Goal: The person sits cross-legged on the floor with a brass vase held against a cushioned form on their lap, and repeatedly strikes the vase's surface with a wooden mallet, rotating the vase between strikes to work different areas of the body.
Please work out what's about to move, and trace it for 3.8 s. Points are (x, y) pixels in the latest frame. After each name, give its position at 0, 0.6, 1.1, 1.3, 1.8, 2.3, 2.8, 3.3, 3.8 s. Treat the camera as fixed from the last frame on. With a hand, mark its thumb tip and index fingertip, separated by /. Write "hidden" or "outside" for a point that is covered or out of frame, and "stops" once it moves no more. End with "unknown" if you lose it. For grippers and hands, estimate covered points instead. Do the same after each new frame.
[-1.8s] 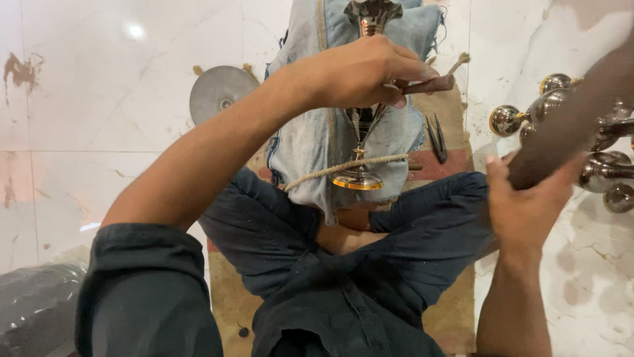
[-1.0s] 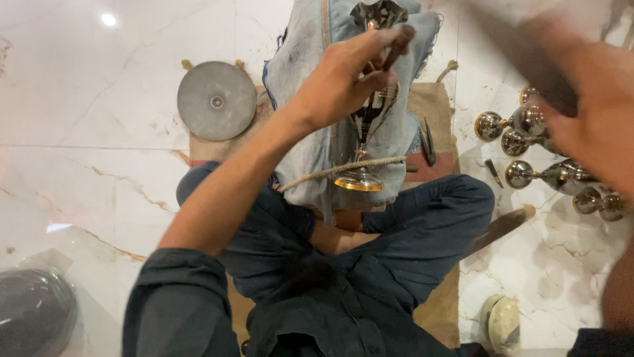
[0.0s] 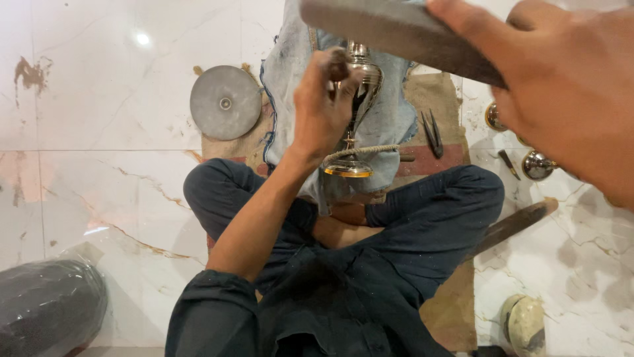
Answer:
flat wooden mallet: (461, 55) (453, 7) (472, 20) (560, 16) (545, 48) (488, 100) (538, 109) (415, 161) (445, 158)
small engraving chisel: (339, 71) (344, 45) (346, 50) (351, 41) (391, 49) (405, 65) (394, 77) (324, 120) (391, 46)
left hand: (359, 68)/(342, 50) (363, 62)/(347, 34) (365, 64)/(348, 39) (370, 61)/(353, 28) (391, 67)/(404, 26) (392, 86)/(416, 53) (385, 96)/(407, 67) (343, 118)/(324, 100) (393, 75)/(403, 25)
right hand: (490, 68)/outside (482, 52)/(473, 1) (493, 50)/(511, 16) (520, 27)/(541, 24) (500, 83)/(538, 7) (484, 127)/(533, 76) (481, 141)/(512, 90) (374, 187)/(401, 156) (412, 184)/(462, 136)

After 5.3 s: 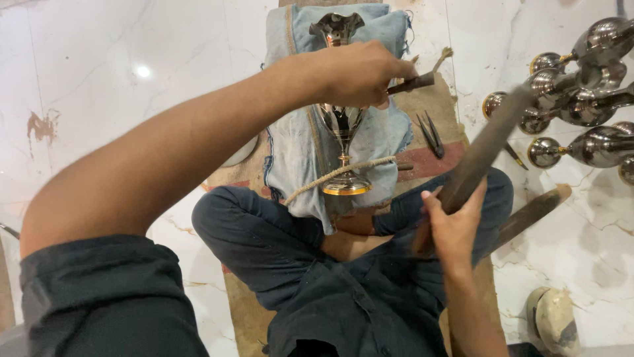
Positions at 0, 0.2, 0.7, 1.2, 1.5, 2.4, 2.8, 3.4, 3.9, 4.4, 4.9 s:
flat wooden mallet: (472, 171) (521, 167) (510, 77) (493, 99) (525, 139) (475, 127) (492, 72) (455, 139) (528, 146) (503, 165) (481, 106)
small engraving chisel: (401, 87) (403, 95) (374, 65) (375, 61) (403, 82) (391, 92) (351, 81) (385, 78) (398, 96) (392, 112) (348, 97)
left hand: (386, 102)/(415, 73) (384, 107)/(409, 93) (373, 83)/(378, 52) (381, 78)/(392, 46) (386, 100)/(410, 70) (378, 109)/(402, 78) (362, 94)/(359, 63) (380, 100)/(398, 59) (387, 112)/(414, 84) (381, 124)/(412, 101) (355, 112)/(353, 87)
right hand: (426, 196)/(474, 164) (469, 175)/(534, 154) (503, 102)/(538, 31) (464, 138)/(512, 58) (461, 153)/(505, 124) (465, 158)/(493, 134) (508, 114)/(486, 53) (449, 172)/(465, 104) (470, 175)/(514, 142) (448, 178)/(486, 166) (500, 128)/(515, 92)

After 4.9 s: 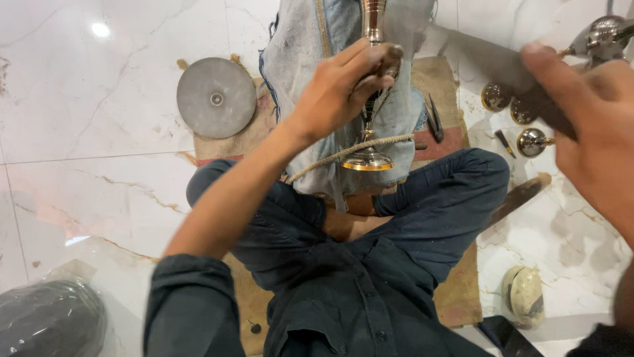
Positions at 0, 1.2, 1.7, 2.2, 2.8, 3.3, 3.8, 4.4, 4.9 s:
flat wooden mallet: (520, 84) (518, 95) (495, 157) (522, 84) (461, 88) (605, 123) (492, 144) (524, 170) (499, 133)
small engraving chisel: (384, 64) (408, 62) (420, 94) (378, 75) (321, 94) (384, 64) (411, 79) (404, 72) (388, 79)
left hand: (389, 82)/(393, 52) (402, 80)/(426, 44) (403, 107)/(437, 82) (386, 87)/(389, 60) (346, 82)/(331, 74) (396, 80)/(396, 39) (398, 97)/(428, 63) (404, 90)/(425, 51) (390, 97)/(400, 68)
right hand: (535, 109)/(561, 71) (518, 123)/(567, 90) (455, 174)/(500, 153) (537, 123)/(572, 62) (536, 116)/(458, 45) (535, 129)/(559, 100) (489, 181)/(512, 148) (467, 205)/(493, 188) (496, 177)/(546, 105)

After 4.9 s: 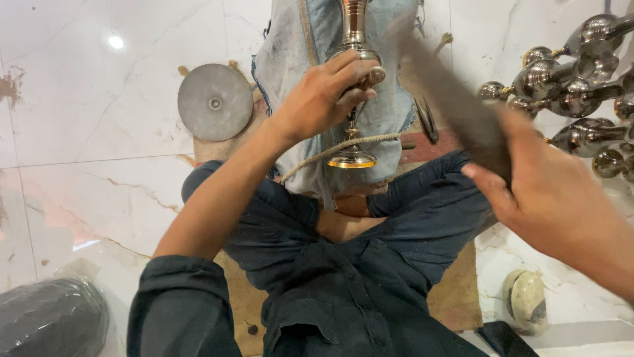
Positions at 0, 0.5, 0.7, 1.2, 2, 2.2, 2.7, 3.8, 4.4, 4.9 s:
flat wooden mallet: (475, 129) (468, 141) (497, 141) (447, 145) (469, 53) (481, 80) (483, 140) (478, 140) (491, 72) (506, 93)
small engraving chisel: (368, 79) (360, 75) (291, 90) (310, 96) (350, 78) (368, 71) (400, 79) (360, 60) (338, 65) (380, 60)
left hand: (372, 96)/(378, 68) (371, 90)/(374, 70) (322, 95)/(292, 70) (344, 104)/(324, 86) (367, 89)/(360, 67) (376, 88)/(377, 59) (387, 98)/(422, 66) (372, 69)/(385, 44) (359, 71)/(345, 48) (380, 75)/(397, 38)
right hand: (475, 173)/(519, 101) (473, 187)/(505, 124) (448, 174)/(458, 154) (428, 169)/(440, 142) (468, 87)/(464, 15) (477, 96)/(509, 39) (438, 178)/(483, 147) (461, 187)/(487, 153) (471, 133)/(503, 58) (486, 141)/(526, 77)

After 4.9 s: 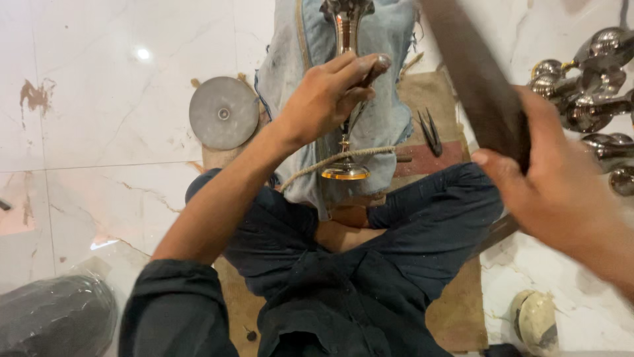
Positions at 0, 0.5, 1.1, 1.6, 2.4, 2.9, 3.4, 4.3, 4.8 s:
flat wooden mallet: (492, 109) (452, 181) (483, 182) (480, 143) (393, 24) (456, 51) (446, 143) (511, 14) outside
small engraving chisel: (369, 76) (392, 95) (395, 103) (365, 77) (321, 72) (357, 64) (389, 59) (347, 59) (312, 62)
left hand: (371, 91)/(385, 56) (380, 112)/(411, 84) (379, 113)/(411, 93) (359, 91)/(367, 62) (344, 76)/(327, 65) (364, 80)/(359, 57) (379, 82)/(401, 42) (357, 81)/(353, 51) (335, 66)/(318, 55)
right hand: (473, 157)/(513, 94) (434, 216)/(452, 187) (444, 205)/(464, 182) (475, 193)/(504, 145) (471, 49)/(415, 22) (501, 84)/(473, 20) (436, 179)/(459, 130) (494, 76)/outside outside

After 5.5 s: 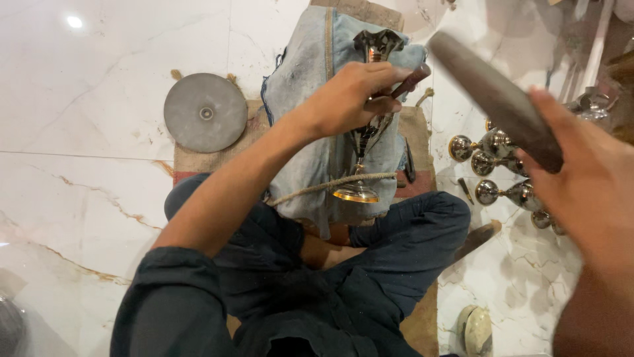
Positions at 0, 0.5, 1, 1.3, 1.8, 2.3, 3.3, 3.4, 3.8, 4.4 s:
flat wooden mallet: (520, 121) (583, 155) (473, 56) (467, 20) (490, 44) (460, 88) (470, 177) (454, 164) (543, 174) (494, 128)
small engraving chisel: (404, 86) (407, 87) (371, 74) (349, 73) (363, 67) (272, 80) (358, 101) (390, 95) (404, 109) (340, 120)
left hand: (397, 108)/(414, 74) (399, 108)/(423, 71) (382, 98)/(377, 64) (369, 86)/(358, 67) (374, 91)/(377, 70) (300, 83)/(285, 69) (373, 120)/(371, 89) (391, 121)/(401, 81) (390, 125)/(419, 97) (360, 119)/(344, 102)
right hand: (513, 149)/(533, 89) (532, 155)/(590, 122) (518, 87)/(488, 21) (504, 56)/(477, 1) (485, 64)/outside (478, 125)/(478, 48) (424, 196)/(465, 172) (428, 186)/(475, 153) (481, 168)/(549, 148) (466, 194)/(444, 116)

